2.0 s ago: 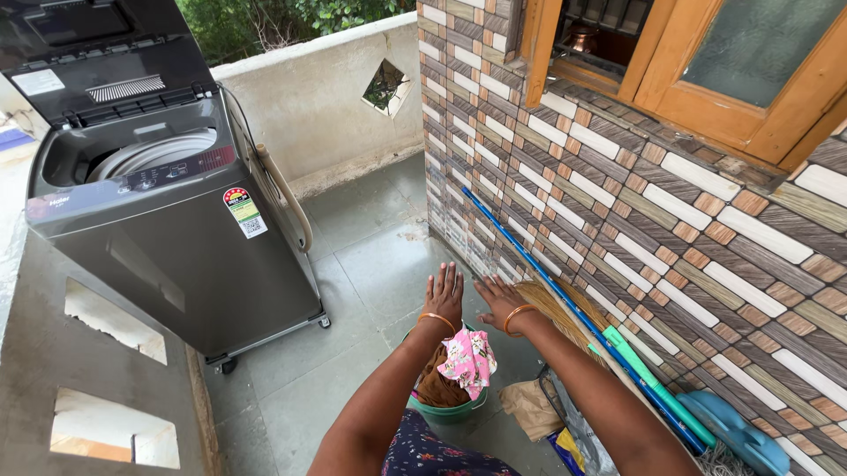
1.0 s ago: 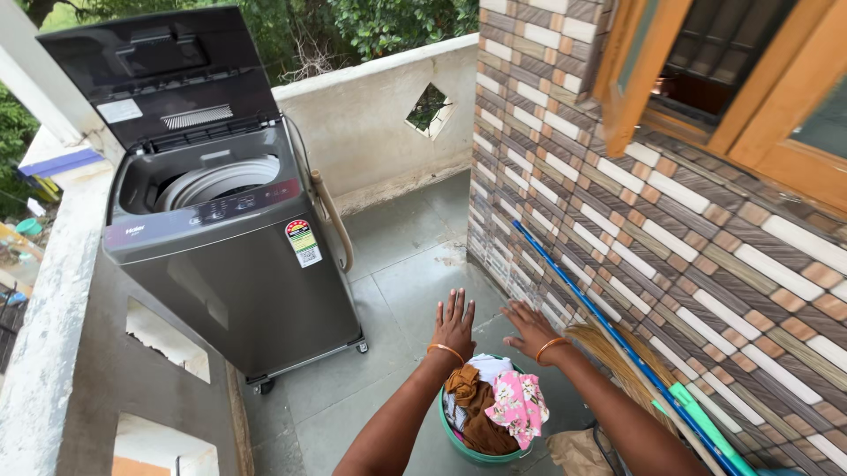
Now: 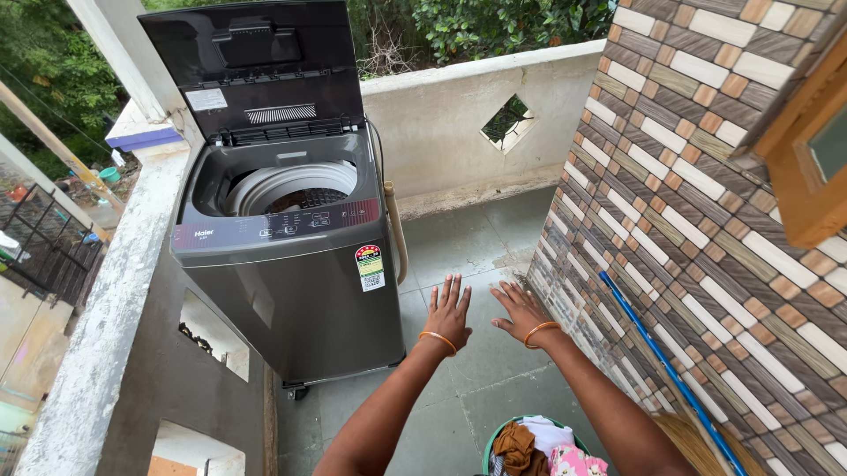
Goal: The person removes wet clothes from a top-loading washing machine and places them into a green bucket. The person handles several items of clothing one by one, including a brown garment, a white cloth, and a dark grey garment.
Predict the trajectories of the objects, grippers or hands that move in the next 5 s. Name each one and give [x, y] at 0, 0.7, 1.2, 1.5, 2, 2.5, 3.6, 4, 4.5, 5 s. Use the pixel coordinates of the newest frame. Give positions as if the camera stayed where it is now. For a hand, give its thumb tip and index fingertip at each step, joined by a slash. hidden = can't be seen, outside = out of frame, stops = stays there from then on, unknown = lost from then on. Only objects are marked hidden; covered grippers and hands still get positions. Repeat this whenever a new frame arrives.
left hand: [469, 332]/[467, 287] [434, 261]/[427, 221] [375, 222]/[369, 185] [347, 206]/[340, 171] [323, 181]/[314, 152] [315, 174]/[307, 148] [280, 165]/[283, 140] [285, 168]/[292, 144] [283, 163]/[291, 140] [281, 160]/[293, 144]
right hand: [494, 322]/[493, 290] [448, 263]/[444, 234] [396, 216]/[397, 189] [367, 198]/[367, 171] [350, 171]/[349, 146] [340, 164]/[338, 140] [303, 161]/[308, 140] [305, 170]/[309, 151] [320, 187]/[322, 172] [319, 197]/[322, 183]

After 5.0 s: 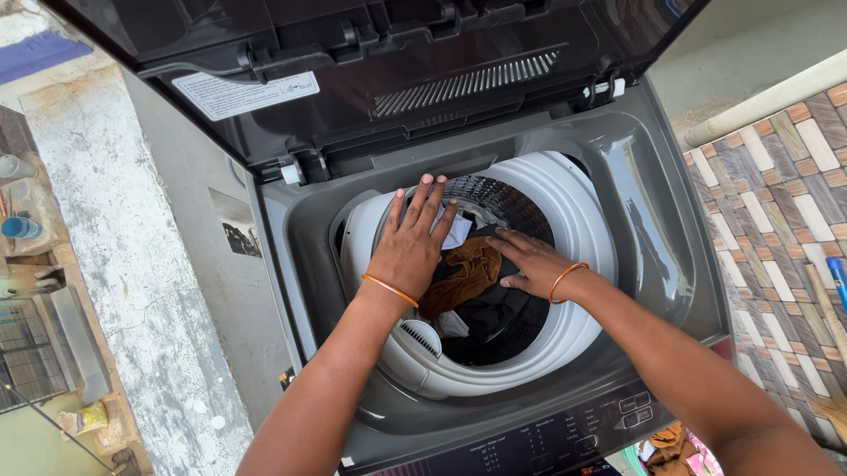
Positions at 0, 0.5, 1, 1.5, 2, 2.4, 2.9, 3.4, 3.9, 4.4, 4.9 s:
brown garment: [464, 275] [464, 275] [463, 275] [479, 270] [478, 278] [477, 273] [472, 262] [464, 281] [458, 273] [460, 259] [455, 245]
left hand: [432, 239]/[454, 197] [431, 237]/[450, 199] [429, 238]/[447, 197] [440, 246]/[453, 206] [458, 296]/[466, 259] [477, 259]/[454, 252] [467, 283]/[452, 273] [462, 258]/[454, 267] [434, 250]/[439, 264] [424, 232]/[446, 238] [438, 216]/[412, 235]
right hand: [504, 284]/[489, 237] [507, 301]/[484, 266] [471, 298]/[441, 281] [468, 293]/[449, 277] [481, 276]/[471, 267] [473, 264]/[466, 242] [471, 292]/[465, 254] [466, 277]/[460, 263] [451, 269]/[446, 259] [450, 246]/[452, 235] [452, 230]/[445, 228]

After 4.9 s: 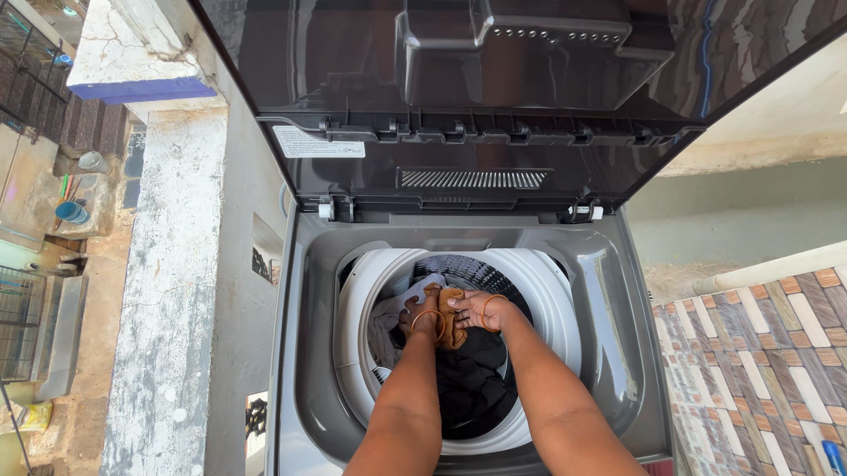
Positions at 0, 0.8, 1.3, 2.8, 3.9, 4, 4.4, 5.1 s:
brown garment: [449, 317] [452, 320] [460, 313] [533, 338] outside outside outside outside
left hand: [440, 286]/[412, 298] [440, 285]/[444, 285] [450, 282]/[457, 295] [525, 284]/[543, 298] outside outside outside outside
right hand: [449, 302]/[444, 299] [454, 289]/[444, 328] [458, 289]/[451, 306] [540, 320]/[538, 304] outside outside outside outside

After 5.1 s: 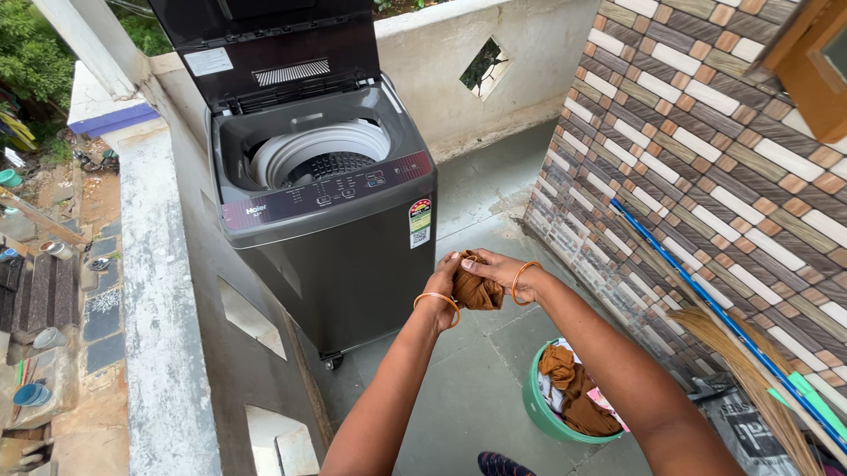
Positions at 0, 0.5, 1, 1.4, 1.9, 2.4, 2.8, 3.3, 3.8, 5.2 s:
brown garment: [476, 284] [553, 317] [640, 337] [697, 373] [748, 390] [737, 368] [693, 381] [628, 385] [583, 381] [581, 402]
left hand: [455, 257]/[456, 255] [530, 289]/[524, 281] [612, 312]/[600, 299] [678, 344]/[662, 328] [730, 368]/[711, 349] [719, 352]/[698, 338] [672, 364]/[658, 353] [613, 379]/[604, 368] [577, 383]/[568, 370] [575, 400]/[567, 380]
right hand: [464, 262]/[462, 257] [547, 298]/[537, 291] [639, 317]/[622, 307] [698, 349]/[671, 336] [756, 369]/[716, 351] [751, 359]/[711, 337] [705, 372]/[677, 353] [636, 383]/[620, 363] [583, 383]/[579, 362] [602, 421]/[586, 406]

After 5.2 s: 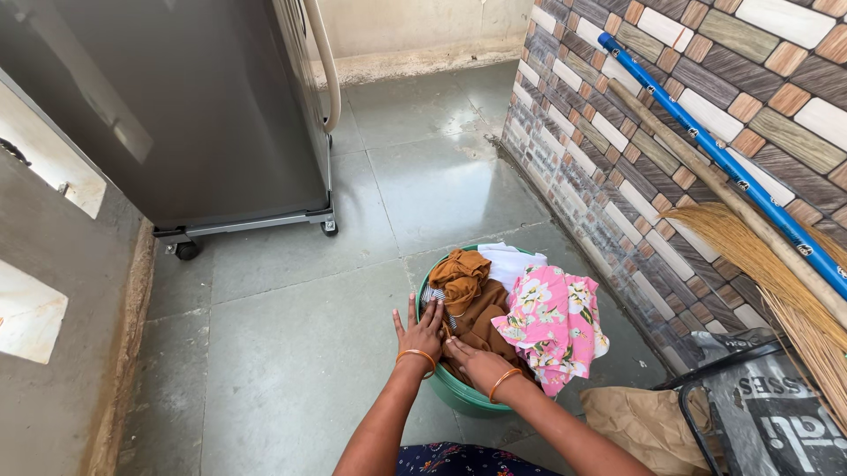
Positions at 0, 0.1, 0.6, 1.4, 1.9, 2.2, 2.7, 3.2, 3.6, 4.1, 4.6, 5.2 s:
left hand: [440, 331]/[440, 300] [443, 330]/[442, 299] [442, 341]/[445, 315] [441, 333]/[446, 311] [437, 345]/[437, 340] [442, 338]/[441, 322] [455, 302]/[436, 256] [456, 318]/[442, 279] [450, 312]/[446, 283] [446, 316]/[437, 280] [492, 324]/[482, 283] [496, 324]/[494, 293]
right hand: [467, 371]/[454, 345] [466, 365]/[445, 344] [452, 371]/[449, 369] [463, 381]/[440, 360] [468, 378]/[441, 369] [456, 372]/[438, 359] [459, 301]/[447, 243] [458, 317]/[446, 269] [456, 316]/[448, 270] [508, 317]/[537, 275] [492, 341]/[505, 295] [496, 334]/[511, 290]

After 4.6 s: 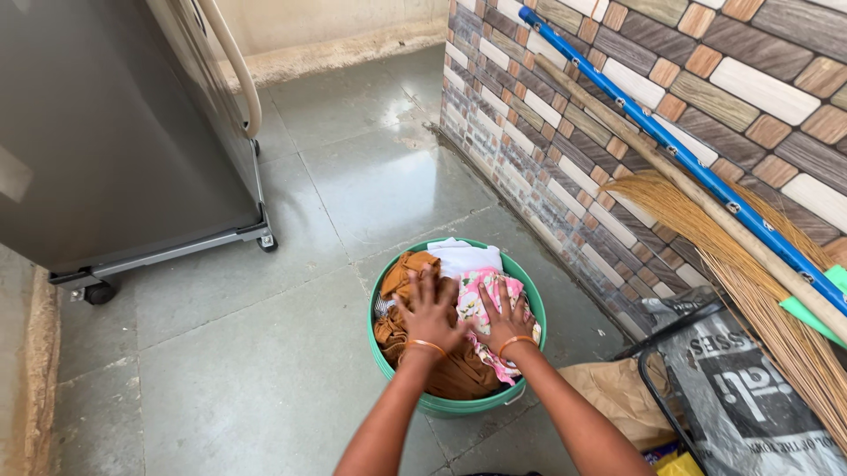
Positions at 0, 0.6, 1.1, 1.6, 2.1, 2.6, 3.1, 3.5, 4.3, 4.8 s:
left hand: [471, 320]/[454, 278] [475, 319]/[468, 286] [479, 292]/[482, 261] [515, 223]/[523, 178] [660, 142]/[661, 34] [822, 183]/[773, 33] [606, 100]/outside unknown
right hand: [474, 336]/[480, 286] [477, 329]/[486, 280] [490, 334]/[495, 272] [534, 297]/[531, 203] [688, 274]/[649, 74] [794, 292]/[736, 58] [637, 211]/outside [407, 121]/outside outside outside

